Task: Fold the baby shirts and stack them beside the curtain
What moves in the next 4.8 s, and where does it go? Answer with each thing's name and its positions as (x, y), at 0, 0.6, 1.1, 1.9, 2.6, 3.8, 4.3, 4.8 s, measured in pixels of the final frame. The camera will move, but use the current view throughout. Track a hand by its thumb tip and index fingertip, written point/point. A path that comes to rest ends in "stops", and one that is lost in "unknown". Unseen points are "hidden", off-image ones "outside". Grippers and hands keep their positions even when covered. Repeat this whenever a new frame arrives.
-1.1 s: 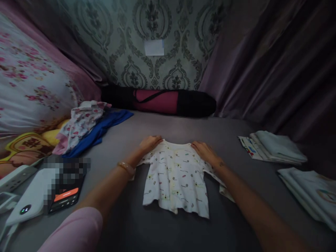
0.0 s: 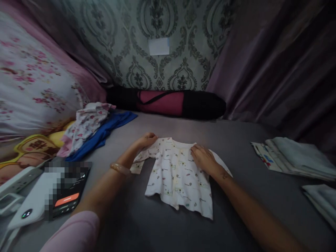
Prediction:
white patterned baby shirt: (177, 174) (182, 170) (184, 167) (184, 169) (184, 168) (180, 169) (179, 173) (183, 173)
left hand: (158, 137)/(156, 141) (153, 140)/(151, 143) (129, 149)/(127, 148) (123, 144)/(122, 144) (166, 144)/(162, 138) (124, 149)/(121, 143) unknown
right hand: (195, 151)/(193, 152) (158, 146)/(163, 139) (158, 146)/(163, 139) (157, 147)/(160, 139) (159, 151)/(160, 140) (156, 147)/(161, 139) (215, 151)/(208, 152) (223, 160)/(222, 164)

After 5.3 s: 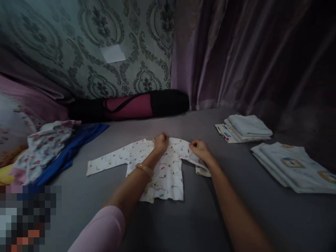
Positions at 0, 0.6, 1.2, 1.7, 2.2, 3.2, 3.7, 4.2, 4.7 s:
left hand: (167, 137)/(167, 138) (177, 142)/(179, 143) (178, 144)/(181, 141) (183, 146)/(180, 141) (186, 149)/(180, 141) (183, 148)/(181, 141) (180, 147)/(181, 142) (180, 146)/(180, 140) (154, 146)/(156, 142)
right hand: (191, 145)/(190, 148) (191, 144)/(191, 142) (209, 151)/(215, 153) (217, 153)/(221, 155) unknown

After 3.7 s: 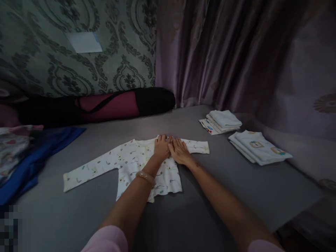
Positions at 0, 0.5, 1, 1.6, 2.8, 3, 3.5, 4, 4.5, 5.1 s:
left hand: (171, 143)/(172, 138) (172, 142)/(171, 136) (148, 145)/(149, 141) (124, 211)/(119, 189) (106, 212)/(119, 205) (110, 199)/(114, 201) (122, 169)/(120, 175) (119, 164)/(116, 170) (121, 165)/(116, 168) (116, 172)/(116, 167)
right hand: (169, 145)/(172, 139) (196, 148)/(197, 141) (204, 146)/(205, 139) (179, 194)/(177, 178) (187, 188)/(179, 191) (178, 178)/(181, 184) (174, 161)/(176, 163) (175, 156)/(176, 162) (173, 154)/(177, 154) (175, 158)/(173, 155)

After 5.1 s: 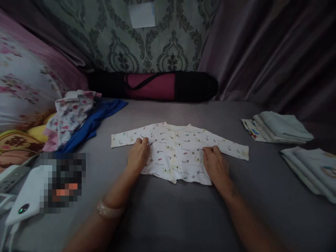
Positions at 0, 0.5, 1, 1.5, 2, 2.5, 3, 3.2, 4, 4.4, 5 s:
left hand: (148, 146)/(149, 143) (169, 159)/(167, 146) (174, 190)/(170, 176) (177, 173)/(176, 176) (176, 191)/(178, 190) (148, 153)/(144, 159) (148, 158)/(140, 164) (146, 159)/(139, 165) (147, 155)/(142, 161) (145, 161)/(142, 165) (145, 151)/(139, 157)
right hand: (206, 152)/(202, 149) (189, 159)/(192, 147) (179, 170)/(178, 173) (185, 158)/(184, 160) (177, 174)/(174, 178) (181, 168)/(175, 164) (179, 168)/(180, 154) (179, 168)/(180, 154) (167, 155)/(161, 148) (151, 145)/(152, 135) (157, 141)/(158, 131)

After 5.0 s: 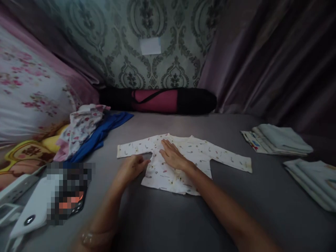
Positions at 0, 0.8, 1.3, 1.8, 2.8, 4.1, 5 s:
left hand: (149, 161)/(144, 167) (176, 144)/(169, 137) (182, 151)/(183, 143) (186, 158)/(187, 150) (196, 169)/(192, 156) (204, 149)/(203, 142) (207, 150)/(205, 142)
right hand: (161, 151)/(162, 142) (184, 144)/(191, 137) (185, 153)/(185, 143) (191, 193)/(185, 175) (213, 215)/(203, 191) (245, 149)/(244, 150) (244, 132)/(243, 133)

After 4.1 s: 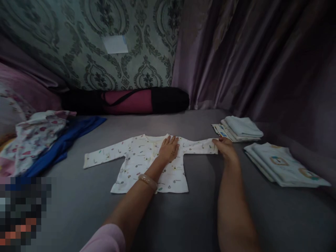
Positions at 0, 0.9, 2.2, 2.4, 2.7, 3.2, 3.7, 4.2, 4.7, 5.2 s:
right hand: (213, 140)/(212, 141) (205, 125)/(205, 125) (176, 128)/(173, 130) (186, 129)/(182, 128) (166, 139)/(167, 134) (150, 149)/(153, 141) (162, 145)/(169, 137) (168, 143)/(175, 137) (161, 148)/(161, 138) (161, 150)/(162, 140)

